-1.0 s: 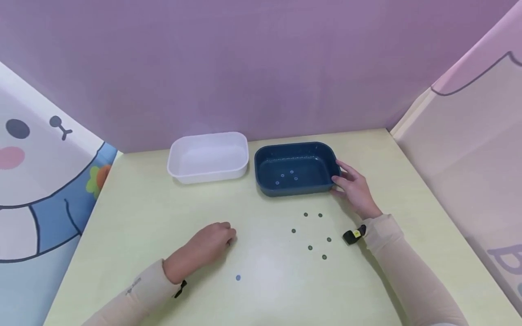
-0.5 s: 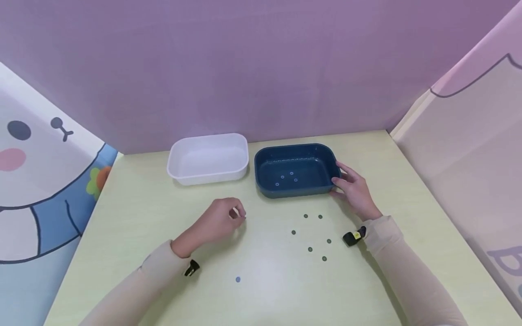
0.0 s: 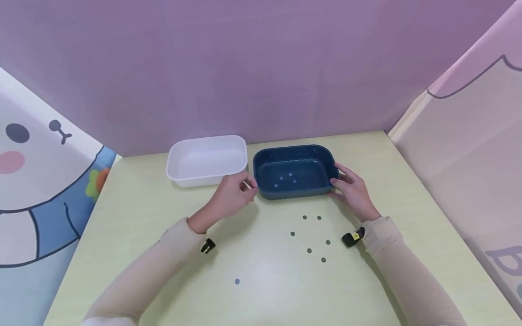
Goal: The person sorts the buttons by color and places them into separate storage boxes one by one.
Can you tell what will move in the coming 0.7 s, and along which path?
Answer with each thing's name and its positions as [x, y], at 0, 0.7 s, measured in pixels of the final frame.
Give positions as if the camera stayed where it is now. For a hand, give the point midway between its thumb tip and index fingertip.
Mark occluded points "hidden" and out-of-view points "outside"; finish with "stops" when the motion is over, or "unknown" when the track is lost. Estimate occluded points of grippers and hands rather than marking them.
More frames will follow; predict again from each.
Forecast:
small blue button: [256, 188] [278, 163]
left hand: [255, 191] [276, 164]

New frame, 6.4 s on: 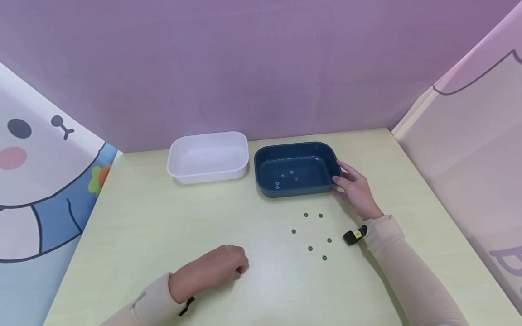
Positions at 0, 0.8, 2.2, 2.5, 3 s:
small blue button: hidden hidden [270, 200] [275, 187] [282, 177]
left hand: [233, 276] [238, 252] [271, 202] [274, 189] [280, 177]

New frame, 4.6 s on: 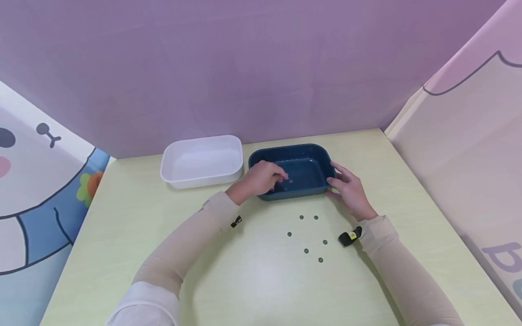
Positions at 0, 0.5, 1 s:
left hand: [282, 179] [279, 179] [254, 182]

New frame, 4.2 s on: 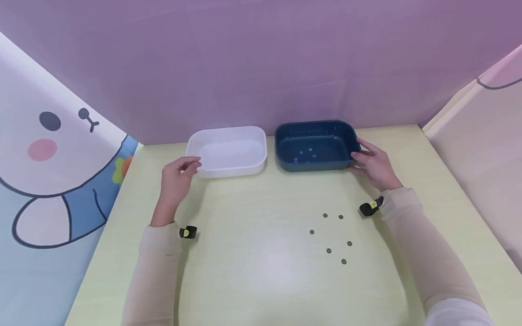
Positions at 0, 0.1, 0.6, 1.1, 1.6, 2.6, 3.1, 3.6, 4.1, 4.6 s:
white storage box: [227, 152] [227, 152] [227, 152] [227, 152] [227, 152] [228, 165] [230, 172] stops
left hand: [194, 161] [189, 158] [177, 153] [185, 154] [188, 155] [189, 168] [191, 174] [192, 177] stops
right hand: [354, 145] [354, 145] [360, 145] [371, 156] [359, 179] [357, 196] [358, 199] [361, 198] [357, 198] [352, 203]

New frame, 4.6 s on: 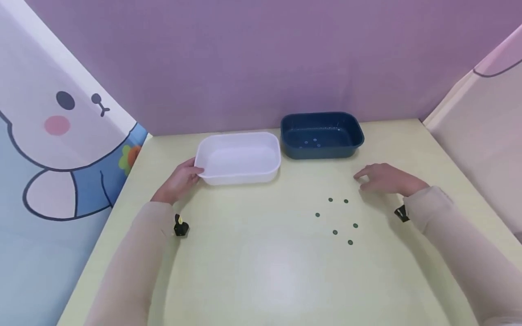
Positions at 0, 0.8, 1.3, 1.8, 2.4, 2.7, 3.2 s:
left hand: [201, 163] [203, 165] [203, 165] [204, 165] [200, 162] [196, 158] [188, 156]
right hand: [355, 183] [331, 201] [328, 200] [328, 200] [327, 189] [302, 172] [271, 156]

